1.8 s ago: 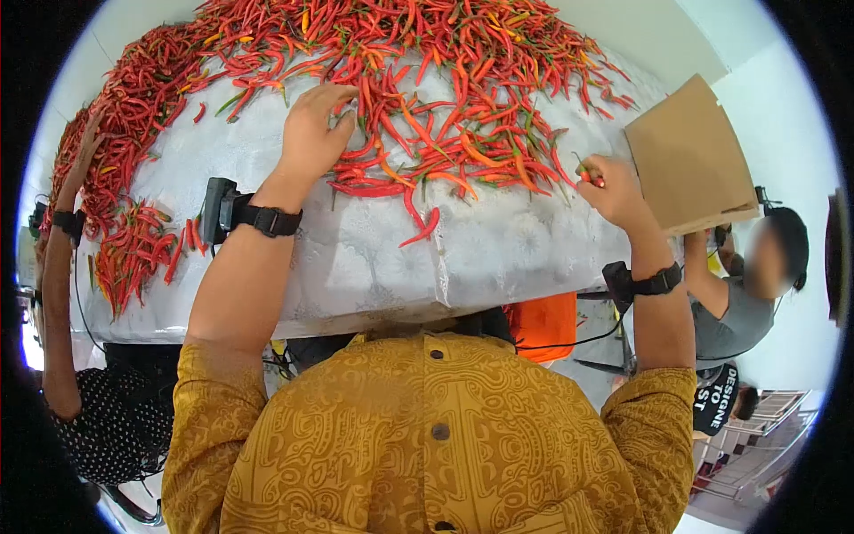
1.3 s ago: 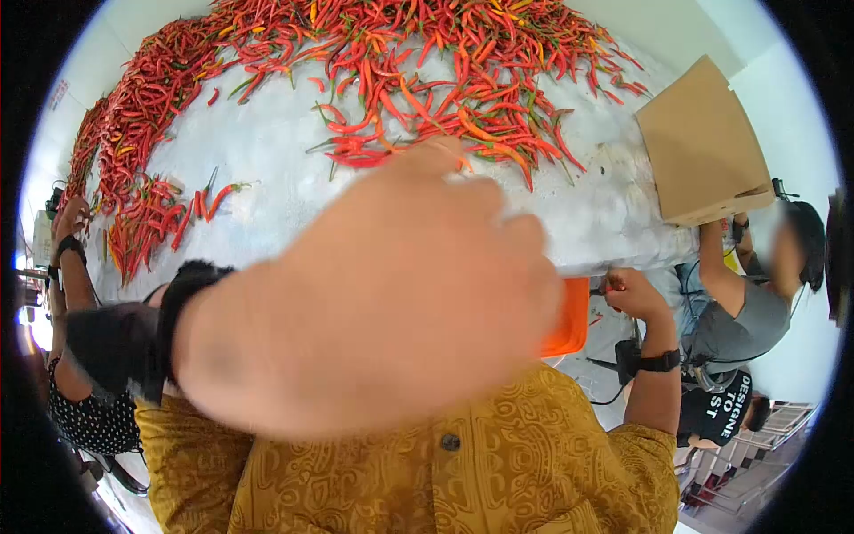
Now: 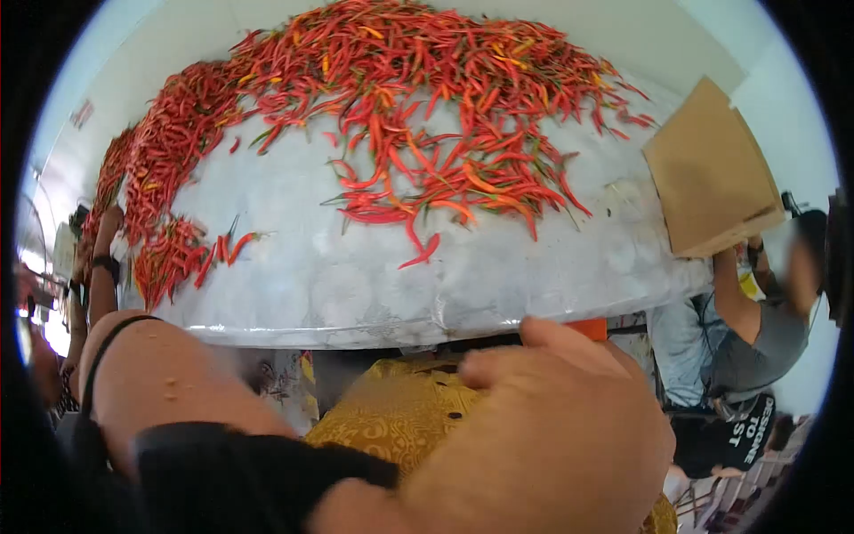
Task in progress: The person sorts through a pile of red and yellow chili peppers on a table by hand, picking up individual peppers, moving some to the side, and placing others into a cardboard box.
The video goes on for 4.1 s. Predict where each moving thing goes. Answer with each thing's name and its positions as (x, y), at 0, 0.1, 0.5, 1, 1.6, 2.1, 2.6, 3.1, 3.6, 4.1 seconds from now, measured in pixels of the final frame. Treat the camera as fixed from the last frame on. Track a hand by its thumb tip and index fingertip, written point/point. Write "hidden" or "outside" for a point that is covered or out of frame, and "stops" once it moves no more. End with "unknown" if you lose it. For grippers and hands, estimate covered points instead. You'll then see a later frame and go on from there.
handful of red chili peppers: hidden hidden hidden hidden hidden hidden (533, 143) (514, 140) (524, 118) (538, 124)
loose cluster of red chili peppers: (447, 180) (447, 180) (447, 180) (447, 180) (454, 178) (437, 186) (430, 191) (438, 196) (429, 193) (426, 193)
left hand: (557, 400)/(555, 371) (552, 400)/(546, 372) (564, 393)/(548, 368) (453, 334)/(486, 315) (417, 178)/(420, 155) (421, 209)/(421, 176) (407, 185)/(404, 159) (413, 187)/(415, 175) (394, 157)/(393, 146) (394, 159)/(390, 147)
right hand: (570, 367)/(577, 353) (568, 371)/(573, 358) (584, 382)/(588, 368) (603, 303)/(594, 265) (502, 205)/(498, 161) (512, 179)/(500, 169) (536, 158)/(534, 136) (519, 153)/(511, 141) (524, 113)/(514, 105) (541, 121)/(528, 112)

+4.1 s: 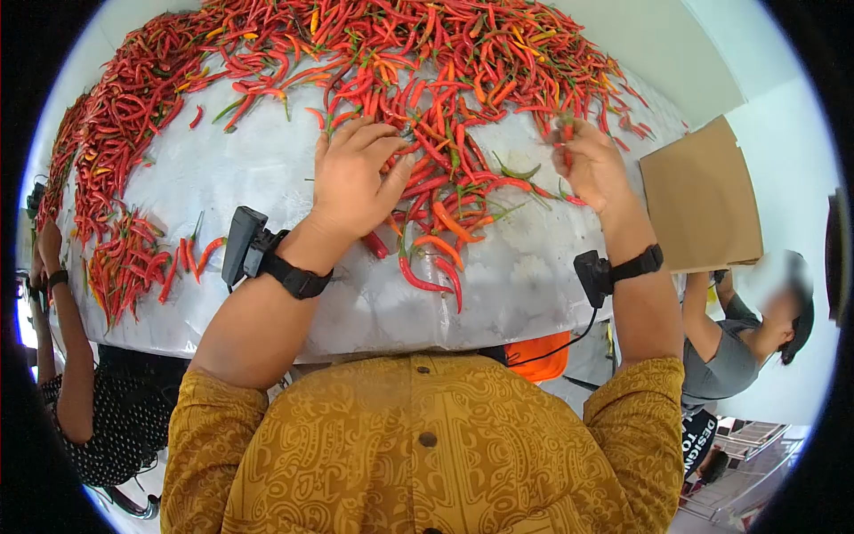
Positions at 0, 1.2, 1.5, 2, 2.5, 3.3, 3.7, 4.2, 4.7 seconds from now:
handful of red chili peppers: (564, 139) (566, 176) (551, 184) (578, 109) (554, 94) (544, 95) (555, 105) (561, 90) (573, 82)
left hand: (404, 160)/(398, 143) (480, 282)/(491, 269) (471, 293)/(481, 283) (465, 298)/(473, 287) stops
right hand: (569, 138)/(555, 122) (557, 191)/(561, 174) (547, 199)/(546, 184) (564, 113)/(567, 110) (542, 104)/(552, 102) (532, 103)/(540, 104) (533, 115)/(539, 109) (540, 98)/(544, 91) (541, 78)/(546, 80)

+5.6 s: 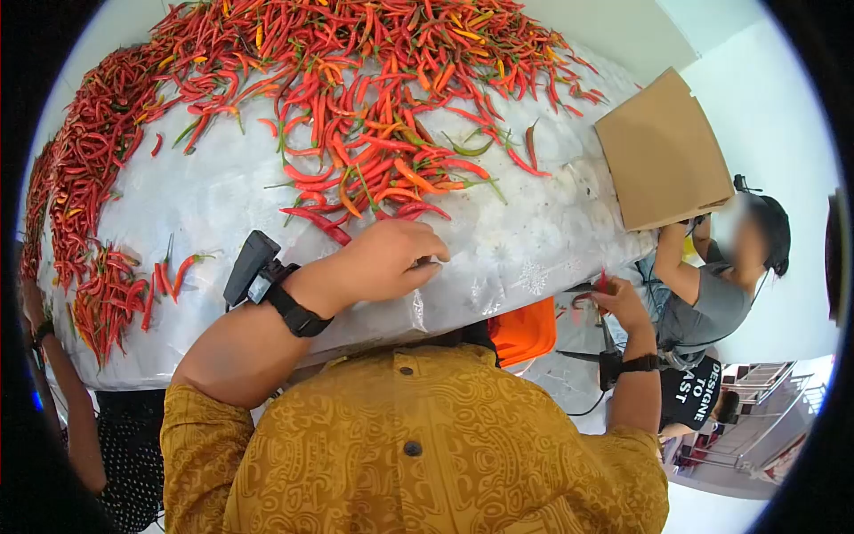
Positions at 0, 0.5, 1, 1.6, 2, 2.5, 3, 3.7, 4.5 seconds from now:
handful of red chili peppers: hidden hidden hidden (396, 126) (411, 115) (337, 95) (379, 70) (370, 82) (356, 45)
right hand: (593, 300)/(595, 294) (592, 195)/(595, 190) (383, 117)/(371, 112) (410, 137)/(399, 126) (418, 128)/(410, 116) (336, 115)/(348, 102) (389, 83)/(380, 75) (382, 91)/(369, 84) (360, 59)/(359, 41)

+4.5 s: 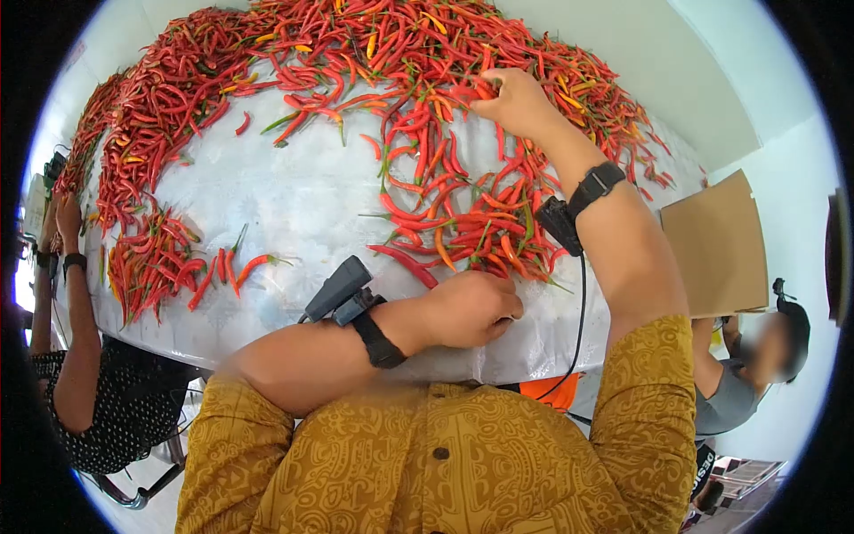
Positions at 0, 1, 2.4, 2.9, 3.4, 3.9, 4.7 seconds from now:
handful of red chili peppers: (478, 91) (479, 79) (368, 105) (365, 108) (352, 117) (330, 118) (667, 281)
right hand: (480, 108)/(480, 87) (468, 114)/(468, 95) (383, 106)/(383, 97) (374, 116)/(361, 101) (365, 134)/(362, 126) (340, 134)/(346, 118) (647, 294)/(651, 274)

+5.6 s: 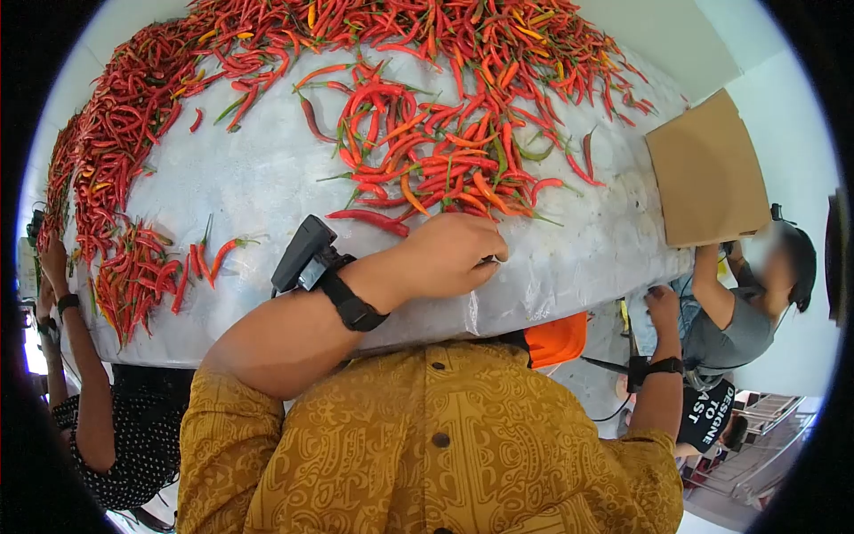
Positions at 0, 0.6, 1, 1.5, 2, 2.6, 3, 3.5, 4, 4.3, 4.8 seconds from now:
bunch of green chili stems: hidden hidden (552, 111) (458, 126) (480, 108) (489, 99) (622, 169) (625, 322) hidden hidden hidden
right hand: (646, 298)/(648, 295) (559, 149)/(552, 136) (552, 125)/(548, 114) (463, 145)/(460, 125) (472, 135)/(470, 128) (476, 108)/(466, 108) (599, 182)/(598, 178) (618, 335)/(617, 326) (646, 196)/(637, 181) (555, 53)/(542, 40) (468, 48)/(473, 9)

